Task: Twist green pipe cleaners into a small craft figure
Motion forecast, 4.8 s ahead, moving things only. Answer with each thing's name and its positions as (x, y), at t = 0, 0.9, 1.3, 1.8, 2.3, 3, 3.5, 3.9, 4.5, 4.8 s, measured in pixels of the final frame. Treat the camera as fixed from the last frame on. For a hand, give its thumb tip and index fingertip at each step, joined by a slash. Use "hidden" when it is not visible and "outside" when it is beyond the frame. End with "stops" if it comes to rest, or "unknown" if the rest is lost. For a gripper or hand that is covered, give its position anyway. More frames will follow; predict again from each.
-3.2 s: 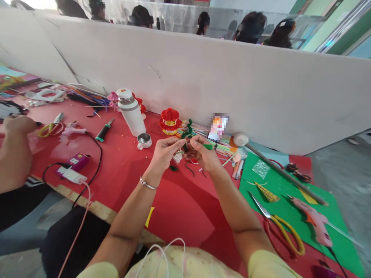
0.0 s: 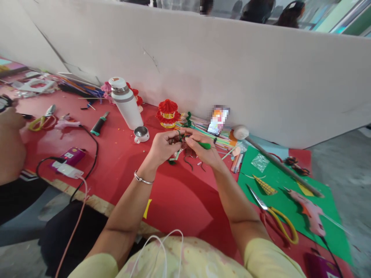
left hand: (184, 145)/(188, 134) (185, 146)/(183, 147) (181, 145)/(184, 142) (183, 140)/(182, 131) (182, 136)/(180, 132) (179, 137)/(184, 136) (183, 137)/(186, 132) (186, 136)/(181, 127) stops
right hand: (187, 138)/(186, 146) (183, 140)/(184, 152) (184, 137)/(182, 150) (193, 133)/(184, 143) (189, 141)/(183, 145) (188, 134)/(181, 140) (191, 132)/(185, 142) (191, 133)/(185, 142) (191, 133)/(183, 142) (191, 133)/(183, 140)

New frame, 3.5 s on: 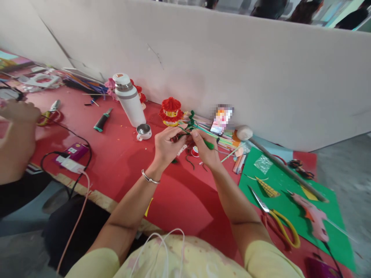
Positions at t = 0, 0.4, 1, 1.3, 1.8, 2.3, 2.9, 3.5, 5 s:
right hand: (194, 131)/(188, 141) (194, 132)/(188, 141) (194, 132)/(186, 140) (194, 132)/(185, 138) (194, 132)/(187, 140) (195, 131)/(187, 139) (187, 136)/(186, 134) (188, 136)/(189, 135) (194, 134)/(194, 133)

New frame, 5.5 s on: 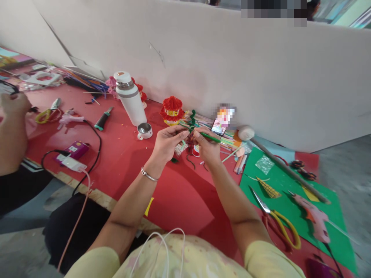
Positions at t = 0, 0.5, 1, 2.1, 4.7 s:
green pipe cleaner figure: (195, 131) (186, 132) (187, 129) (196, 131) (195, 135)
left hand: (191, 132)/(188, 129) (179, 124)/(175, 126) (181, 125)/(176, 126) (192, 133)/(190, 129) (192, 139)/(191, 128)
right hand: (194, 133)/(193, 131) (206, 131)/(215, 120) (203, 131)/(210, 120) (195, 132)/(198, 134) (198, 135)/(196, 133)

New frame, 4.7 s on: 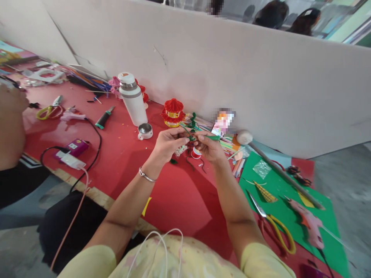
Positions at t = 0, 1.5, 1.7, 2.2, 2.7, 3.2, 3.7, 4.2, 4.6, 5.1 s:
left hand: (192, 141)/(191, 130) (190, 140)/(191, 134) (190, 140)/(191, 134) (191, 139)/(188, 130) (192, 136)/(190, 130) (189, 142)/(189, 137) (185, 144)/(189, 139) (190, 138)/(189, 133) (191, 134)/(189, 128) (193, 136)/(191, 133)
right hand: (198, 137)/(196, 135) (199, 137)/(197, 137) (200, 138)/(197, 137) (195, 135)/(192, 135) (190, 142)/(191, 140) (192, 144)/(192, 145) (199, 140)/(195, 143) (197, 136)/(192, 137) (196, 134)/(192, 134) (189, 141)/(190, 137)

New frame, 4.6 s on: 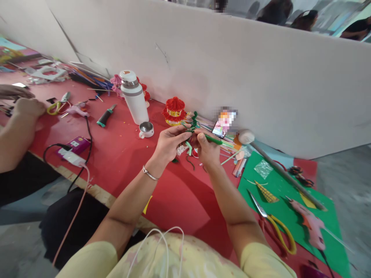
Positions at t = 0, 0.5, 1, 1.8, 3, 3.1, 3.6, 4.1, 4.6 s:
green pipe cleaner figure: (197, 134) (195, 141) (195, 138) (194, 140) (192, 131) (192, 131) (191, 131) stops
left hand: (193, 133)/(190, 126) (195, 135)/(192, 132) (190, 138)/(191, 132) (187, 141)/(188, 137) (185, 127)/(179, 130) (185, 126)/(179, 130) (184, 127)/(179, 130) (189, 130)/(184, 134) (192, 136)/(189, 129)
right hand: (198, 133)/(193, 132) (191, 140)/(191, 136) (197, 140)/(195, 138) (202, 142)/(197, 142) (208, 133)/(219, 125) (208, 133)/(219, 124) (202, 134)/(204, 127) (192, 135)/(189, 132) (194, 132)/(191, 130)

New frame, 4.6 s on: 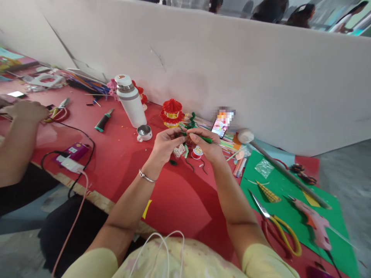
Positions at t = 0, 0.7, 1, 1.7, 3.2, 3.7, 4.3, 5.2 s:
left hand: (189, 139)/(186, 131) (189, 139)/(188, 132) (188, 139)/(188, 131) (188, 136)/(185, 128) (186, 135)/(184, 133) (185, 134)/(183, 132) stops

